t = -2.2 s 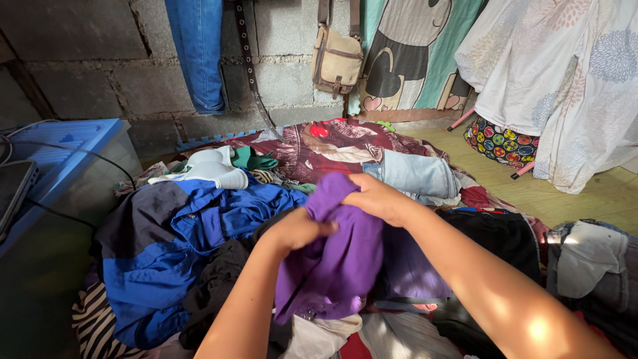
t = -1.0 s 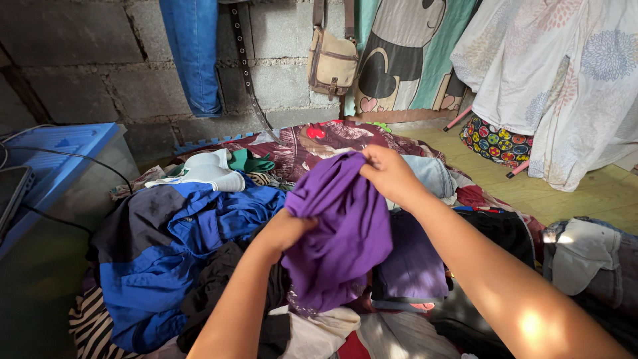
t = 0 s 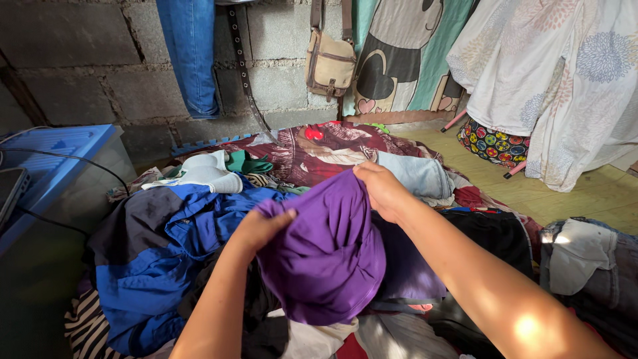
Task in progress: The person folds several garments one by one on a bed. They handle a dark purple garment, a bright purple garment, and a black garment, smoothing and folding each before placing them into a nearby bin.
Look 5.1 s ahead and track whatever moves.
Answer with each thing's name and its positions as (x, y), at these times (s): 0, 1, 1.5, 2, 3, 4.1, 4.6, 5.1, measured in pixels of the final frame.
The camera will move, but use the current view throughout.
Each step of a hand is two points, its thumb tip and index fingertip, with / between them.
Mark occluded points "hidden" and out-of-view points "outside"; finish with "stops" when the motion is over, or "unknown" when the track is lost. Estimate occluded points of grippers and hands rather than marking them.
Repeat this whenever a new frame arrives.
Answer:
bright purple garment: (324, 251) (329, 238) (314, 257) (321, 267) (332, 265) (310, 266) (324, 254) (326, 255)
left hand: (297, 213)/(289, 218) (291, 181)/(304, 180) (297, 180)/(310, 182) (312, 185)/(325, 184) (315, 191)/(318, 198) (271, 176)/(281, 175) (300, 194)/(294, 200) (317, 186)/(314, 198)
right hand: (356, 169)/(349, 173) (360, 160)/(365, 156) (323, 207)/(314, 206) (342, 220)/(337, 217) (357, 182)/(352, 178) (333, 224)/(327, 211) (352, 161)/(348, 155) (350, 171)/(349, 167)

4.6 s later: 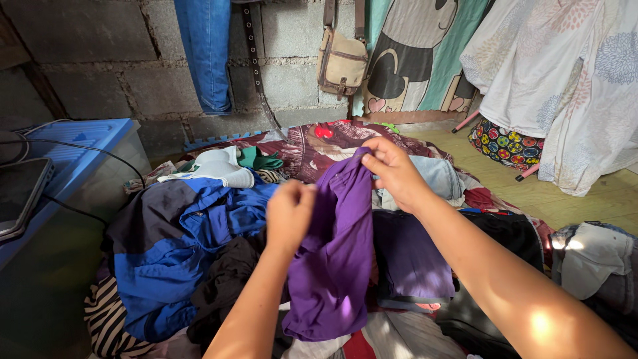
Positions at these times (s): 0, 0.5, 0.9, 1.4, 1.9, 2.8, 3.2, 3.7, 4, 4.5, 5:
bright purple garment: (334, 249) (335, 251) (327, 265) (332, 259) (337, 248) (350, 254) (347, 251) (331, 268) (367, 242) (345, 218) (350, 260)
left hand: (311, 189)/(305, 195) (329, 182)/(326, 194) (339, 185)/(335, 201) (342, 198)/(340, 212) (320, 191)/(314, 192) (352, 183)/(343, 186) (306, 212)/(297, 205) (337, 208)/(343, 206) (342, 261)/(324, 257) (254, 159)/(266, 164) (314, 264)/(294, 244)
right hand: (365, 158)/(361, 151) (362, 168)/(361, 164) (343, 192)/(339, 182) (354, 194)/(353, 186) (375, 176)/(374, 166) (364, 157)/(385, 168) (368, 183)/(385, 181) (349, 211)/(341, 203) (390, 162)/(387, 156) (421, 150)/(415, 141) (415, 178)/(398, 174)

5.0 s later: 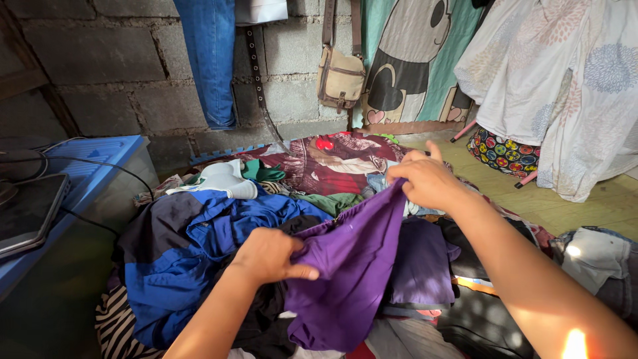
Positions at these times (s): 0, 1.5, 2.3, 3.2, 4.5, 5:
bright purple garment: (347, 269) (333, 213) (381, 217) (353, 228) (343, 203) (214, 107)
left hand: (311, 274)/(292, 254) (268, 131)/(271, 127) (342, 198)/(350, 196) (348, 189)/(351, 193) (253, 237)/(254, 235) (125, 98)/(127, 94)
right hand: (409, 188)/(392, 184) (385, 138)/(377, 140) (415, 171)/(406, 158) (400, 177)/(402, 148) (412, 157)/(412, 142) (366, 88)/(368, 79)

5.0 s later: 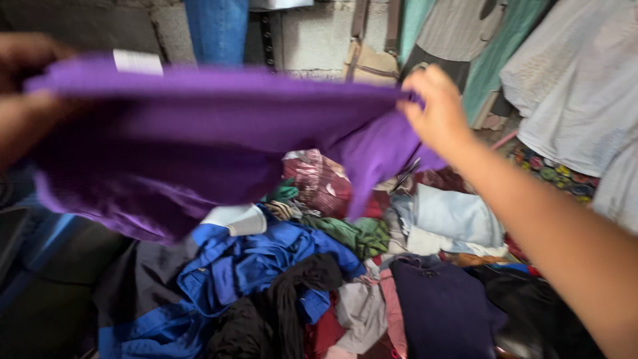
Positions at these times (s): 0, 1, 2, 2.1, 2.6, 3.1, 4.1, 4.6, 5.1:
bright purple garment: (214, 135) (248, 311) (243, 315) (246, 314) (244, 309) (244, 318) (246, 318) (243, 316) (233, 304)
left hand: (101, 124)/(106, 118) (192, 295)/(186, 296) (100, 272)/(99, 276) (105, 275)/(102, 277) (164, 356)/(146, 340) outside outside outside outside
right hand: (406, 112)/(410, 101) (366, 312)/(346, 309) (307, 220)/(309, 216) (302, 218)/(303, 215) (358, 260)/(362, 248) (383, 279)/(380, 282) (384, 278)/(382, 274) (409, 260)/(406, 261) (377, 242)/(380, 233)

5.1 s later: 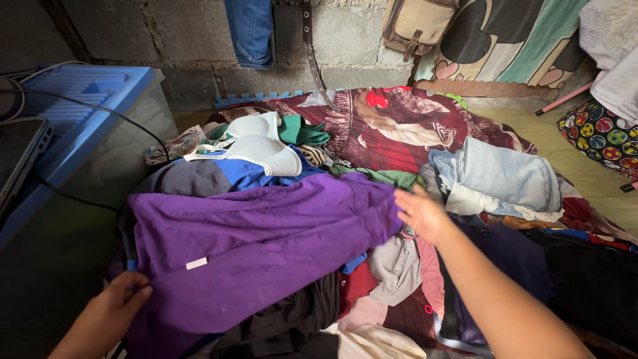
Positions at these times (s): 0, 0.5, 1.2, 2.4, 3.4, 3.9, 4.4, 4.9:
bright purple garment: (257, 244) (265, 242) (264, 250) (273, 265) (278, 263) (269, 272) (267, 270) (203, 258)
left hand: (150, 287)/(145, 285) (195, 301)/(199, 269) (222, 223)/(225, 192) (210, 261)/(206, 242) (212, 304)/(212, 279) (174, 310)/(140, 306) (155, 294)/(149, 285) (32, 270)/(43, 265)
right hand: (408, 196)/(410, 188) (389, 227)/(388, 217) (311, 204)/(299, 181) (378, 205)/(357, 187) (408, 245)/(405, 235) (407, 234)/(401, 215) (388, 239)/(382, 212) (388, 240)/(376, 220)

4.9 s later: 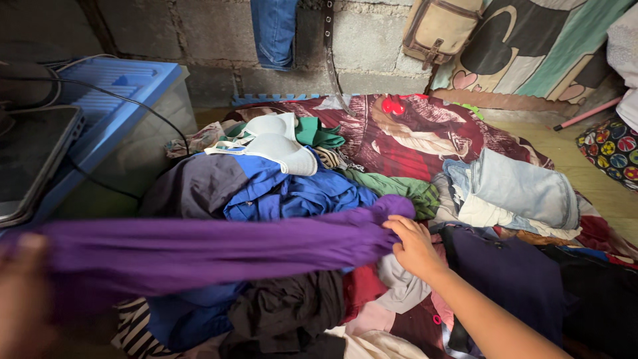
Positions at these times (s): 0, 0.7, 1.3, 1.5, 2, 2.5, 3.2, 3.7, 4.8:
bright purple garment: (214, 251) (202, 254) (314, 233) (327, 242) (326, 234) (357, 228) (265, 223) (195, 228) (315, 238)
left hand: (53, 253)/(63, 250) (94, 252)/(93, 256) (336, 217)/(333, 195) (319, 232)/(314, 206) (274, 255)/(241, 232) (298, 230)/(273, 222) (213, 227)/(220, 206) (161, 227)/(101, 188) (278, 241)/(248, 227)
right hand: (396, 244)/(385, 224) (391, 250)/(392, 232) (382, 196)/(338, 205) (355, 231)/(348, 215) (378, 218)/(372, 207) (414, 205)/(408, 196) (276, 217)/(267, 204) (295, 240)/(293, 223) (356, 224)/(348, 223)

